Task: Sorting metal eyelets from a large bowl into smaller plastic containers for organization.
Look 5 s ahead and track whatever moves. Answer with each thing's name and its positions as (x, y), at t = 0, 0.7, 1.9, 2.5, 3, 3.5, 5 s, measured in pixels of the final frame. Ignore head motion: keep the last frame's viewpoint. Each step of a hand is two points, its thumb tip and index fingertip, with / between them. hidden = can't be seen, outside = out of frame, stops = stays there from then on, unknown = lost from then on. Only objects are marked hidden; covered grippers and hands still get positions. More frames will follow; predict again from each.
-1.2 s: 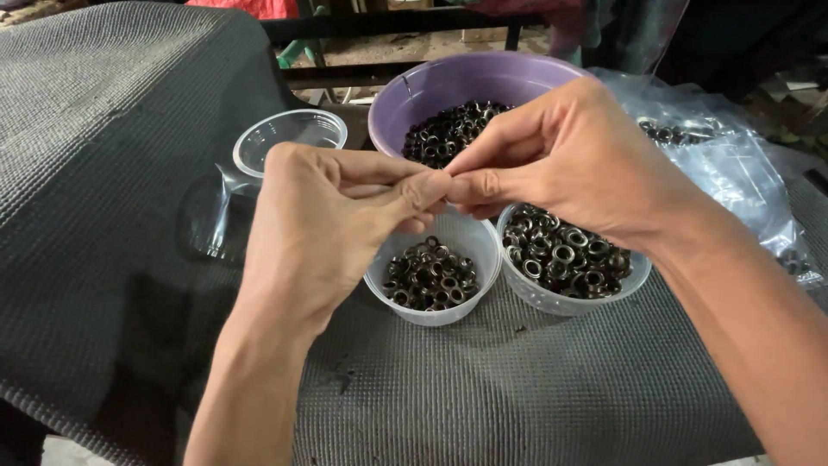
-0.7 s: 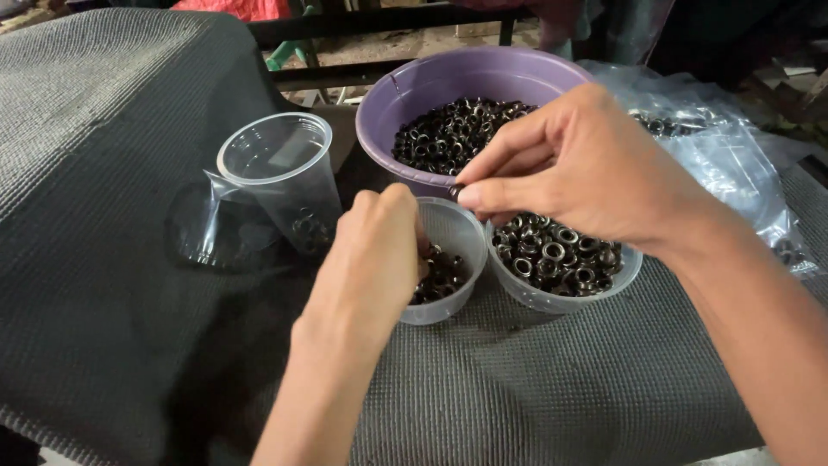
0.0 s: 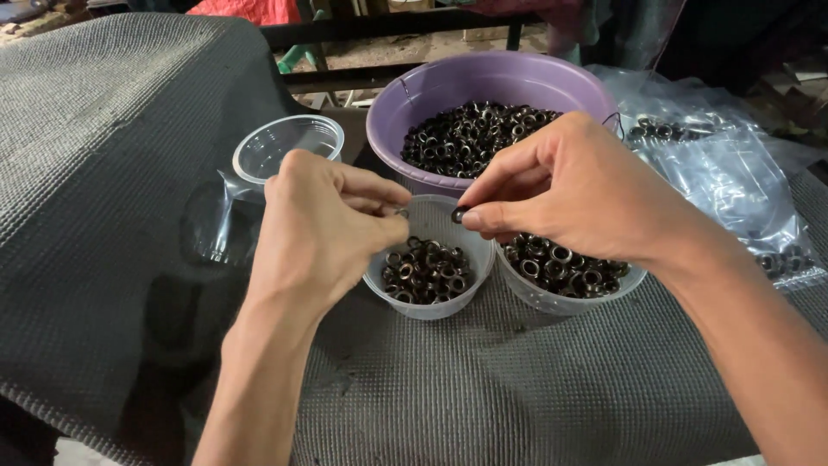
dark metal eyelet: hidden hidden hidden (426, 185) (420, 212) hidden hidden
left hand: (398, 228)/(412, 207) (400, 161)/(394, 151) (429, 261)/(441, 246) (426, 185)/(433, 184) (423, 220)/(418, 198) (403, 254)/(419, 251) (437, 173)/(440, 174)
right hand: (462, 225)/(455, 218) (426, 268)/(422, 267) (517, 185)/(504, 193) (506, 180)/(500, 181) (507, 173)/(495, 168) (506, 147)/(496, 140) (500, 127)/(488, 107)

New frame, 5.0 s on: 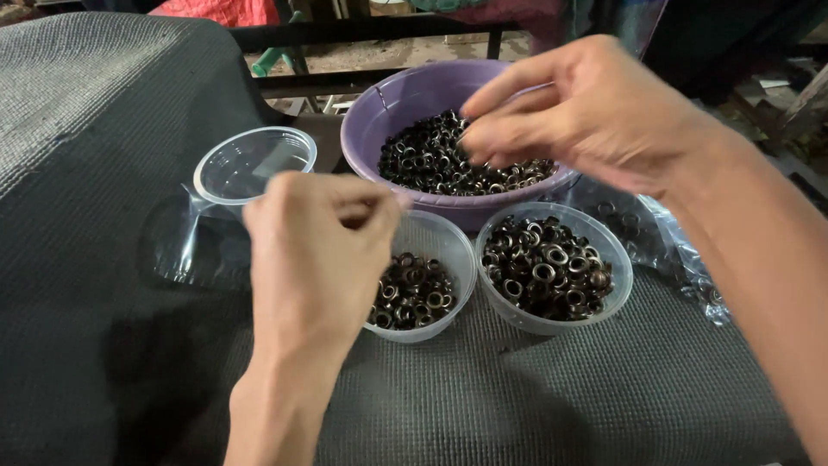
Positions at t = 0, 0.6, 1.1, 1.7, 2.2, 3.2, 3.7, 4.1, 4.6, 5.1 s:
dark metal eyelet: hidden hidden hidden (487, 95) (494, 87) (492, 96) (472, 111) (487, 100) (436, 153) hidden
left hand: (412, 195)/(415, 195) (410, 143)/(401, 206) (426, 137)/(429, 143) (499, 130)/(478, 101) (471, 111)/(476, 98) (279, 144)/(271, 133) (470, 133)/(462, 114) (453, 150)/(423, 100) (458, 177)/(439, 149) (415, 216)/(406, 194)
right hand: (478, 145)/(465, 123) (448, 201)/(433, 196) (458, 165)/(449, 152) (479, 112)/(472, 107) (479, 100)/(481, 100) (481, 116)/(474, 112) (466, 128)/(453, 140) (481, 120)/(464, 117) (442, 180)/(431, 164) (437, 194)/(433, 177)

